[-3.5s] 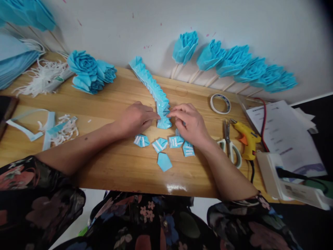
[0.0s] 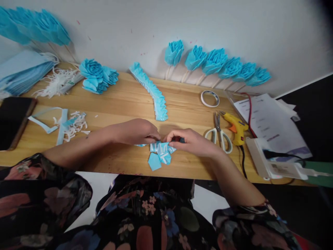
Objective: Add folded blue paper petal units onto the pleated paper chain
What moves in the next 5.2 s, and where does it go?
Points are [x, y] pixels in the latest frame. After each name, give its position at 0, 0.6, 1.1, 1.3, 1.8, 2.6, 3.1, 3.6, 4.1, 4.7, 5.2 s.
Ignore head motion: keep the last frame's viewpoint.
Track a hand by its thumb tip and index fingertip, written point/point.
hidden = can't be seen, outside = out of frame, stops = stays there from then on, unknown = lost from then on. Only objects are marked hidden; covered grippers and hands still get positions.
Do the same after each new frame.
folded blue petal with white tape strips: [164, 147] [159, 115] [162, 109] [162, 110] [162, 112] [162, 113] [163, 115] [166, 106] [168, 105] stops
left hand: [156, 139]/[156, 144] [160, 109]/[156, 113] [160, 107]/[154, 108] [160, 106]/[156, 110] [160, 110]/[156, 113] [162, 111]/[155, 113] [162, 113]/[156, 116] [159, 100]/[156, 103] [168, 108]/[165, 107] [167, 108]/[165, 109] [167, 109]/[165, 110]
right hand: [170, 145]/[169, 145] [164, 113]/[162, 110] [165, 113]/[164, 116] [166, 113]/[167, 119] [163, 118]/[170, 122] [165, 115]/[167, 119] [164, 117]/[172, 122] [169, 110]/[170, 114] [171, 110]/[168, 112] [170, 111]/[168, 115] [170, 112]/[168, 115]

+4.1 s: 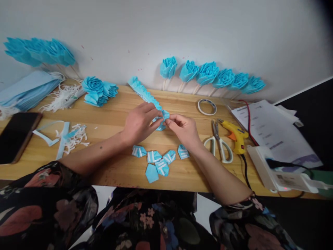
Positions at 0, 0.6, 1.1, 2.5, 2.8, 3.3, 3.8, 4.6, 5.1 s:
folded blue petal with white tape strips: [163, 116] [163, 117] [164, 118] [163, 115] [164, 114] [164, 117] [163, 118] [163, 125] [163, 121]
left hand: [163, 119]/[161, 118] [162, 119]/[161, 120] [162, 120]/[160, 121] [94, 122]/[94, 111] [163, 122]/[163, 119] [164, 120]/[160, 121] [165, 121]/[161, 119] [162, 121]/[159, 124] [162, 120]/[161, 122]
right hand: [166, 121]/[163, 123] [165, 122]/[164, 125] [165, 123]/[164, 126] [166, 118]/[167, 122] [167, 119]/[168, 122] [175, 113]/[166, 115] [169, 117]/[168, 119] [168, 120]/[167, 124] [167, 120]/[165, 122]

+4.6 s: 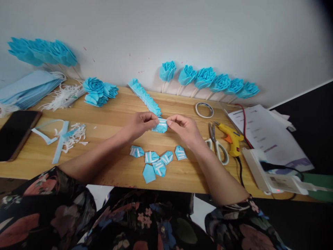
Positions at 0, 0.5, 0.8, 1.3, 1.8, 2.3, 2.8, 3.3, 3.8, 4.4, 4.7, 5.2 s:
left hand: [161, 122]/[158, 125] [160, 121]/[159, 123] [162, 122]/[160, 121] [159, 122]/[161, 124] [157, 116]/[157, 113] [160, 119]/[158, 121] [160, 121]/[161, 121] [159, 121]/[159, 124] [76, 121]/[74, 128] [156, 122]/[155, 124] stops

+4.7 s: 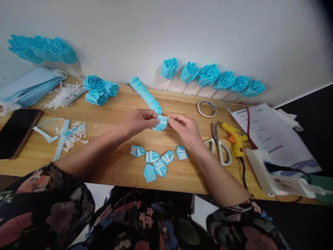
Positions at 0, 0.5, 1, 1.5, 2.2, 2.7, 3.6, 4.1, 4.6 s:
folded blue petal with white tape strips: [162, 122] [161, 123] [163, 118] [163, 118] [163, 120] [163, 119] [158, 127] [160, 119] [162, 135]
left hand: [161, 122]/[156, 125] [159, 121]/[155, 125] [158, 118]/[156, 122] [162, 121]/[159, 121] [160, 121]/[160, 123] [85, 123]/[81, 131] [160, 124]/[157, 125] [159, 115]/[158, 119] [147, 124]/[153, 126]
right hand: [167, 119]/[164, 119] [165, 122]/[165, 125] [169, 120]/[166, 123] [166, 123]/[164, 126] [165, 123]/[163, 127] [169, 119]/[168, 122] [165, 124]/[163, 128] [164, 123]/[165, 123] [167, 134]/[166, 135]

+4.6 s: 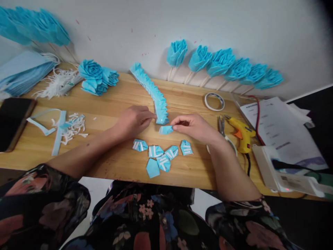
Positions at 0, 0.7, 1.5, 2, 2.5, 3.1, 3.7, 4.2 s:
right hand: [172, 128]/[171, 129] [170, 125]/[168, 124] [171, 125]/[168, 123] [174, 119]/[165, 119] [173, 122]/[163, 123] [172, 118]/[161, 120] [177, 117]/[166, 122] [177, 118]/[166, 123]

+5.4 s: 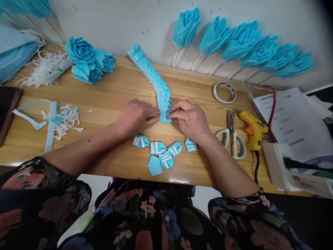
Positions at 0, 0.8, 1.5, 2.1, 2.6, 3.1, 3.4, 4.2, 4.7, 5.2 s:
pleated blue paper chain: [157, 81] [157, 81] [158, 82] [159, 82] [156, 83] [158, 82] [160, 52] [159, 60] [158, 76] [157, 78]
folded blue petal with white tape strips: [165, 118] [166, 117] [166, 116] [166, 117] [162, 114] [162, 116] [161, 106] [153, 97] stops
left hand: [157, 118]/[158, 115] [157, 117]/[157, 117] [156, 117]/[156, 117] [131, 76]/[135, 75] [135, 58]/[132, 52] [136, 57]/[135, 50] [136, 8]/outside [143, 25]/[143, 20] [137, 41]/[140, 29] [150, 73]/[155, 73]
right hand: [178, 114]/[167, 120] [183, 113]/[170, 115] [186, 113]/[174, 113] [187, 109]/[178, 101] [186, 106]/[176, 98] [185, 106]/[176, 100] [184, 107]/[175, 101] stops

